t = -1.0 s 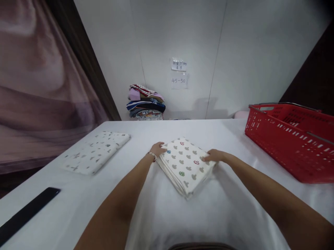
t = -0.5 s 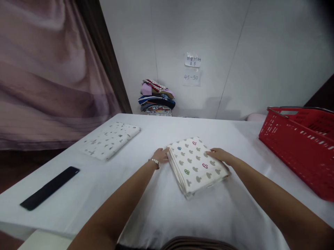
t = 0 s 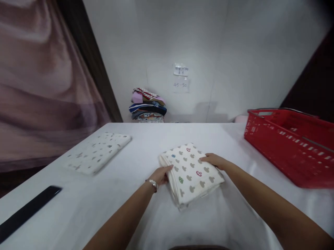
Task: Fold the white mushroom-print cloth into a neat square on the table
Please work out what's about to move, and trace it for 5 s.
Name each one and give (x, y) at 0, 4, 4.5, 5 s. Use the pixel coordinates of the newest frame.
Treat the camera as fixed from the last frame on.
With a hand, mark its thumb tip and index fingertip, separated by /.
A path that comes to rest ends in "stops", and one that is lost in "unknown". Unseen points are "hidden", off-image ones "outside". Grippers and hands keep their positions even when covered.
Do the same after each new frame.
white cloth with small gray and olive motifs: (98, 151) (98, 151) (94, 150) (131, 157)
left hand: (174, 165)/(172, 170) (169, 176)/(170, 173) (103, 163)/(103, 156) (148, 169)/(148, 166)
right hand: (199, 159)/(200, 160) (205, 192)/(201, 193) unknown

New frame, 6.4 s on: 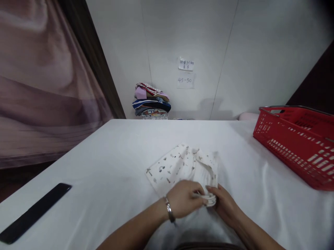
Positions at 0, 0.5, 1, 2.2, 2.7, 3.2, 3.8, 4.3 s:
white cloth with small gray and olive motifs: (184, 170) (194, 178) (215, 191) (185, 147) (187, 153) (182, 157) (184, 165) (179, 177)
left hand: (206, 199)/(205, 197) (206, 174)/(205, 174) (176, 159)/(172, 151) (209, 162)/(204, 156) (195, 167)/(195, 168) (200, 165)/(194, 153) (143, 163)/(143, 160) (144, 176)/(140, 172)
right hand: (208, 186)/(201, 179) (217, 187)/(210, 173) (247, 192)/(240, 181) (210, 159)/(209, 157) (213, 152)/(212, 152) (203, 158)/(204, 153) (230, 166)/(231, 159) (226, 167)/(228, 163)

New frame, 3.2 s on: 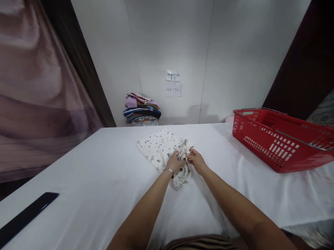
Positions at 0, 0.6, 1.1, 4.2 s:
white cloth with small gray and olive motifs: (165, 153) (165, 157) (163, 168) (181, 142)
left hand: (185, 162)/(180, 152) (132, 162)/(132, 160) (133, 176)/(129, 173) (153, 158)/(149, 155)
right hand: (186, 155)/(188, 150) (210, 159)/(211, 154) (207, 161)/(209, 158) unknown

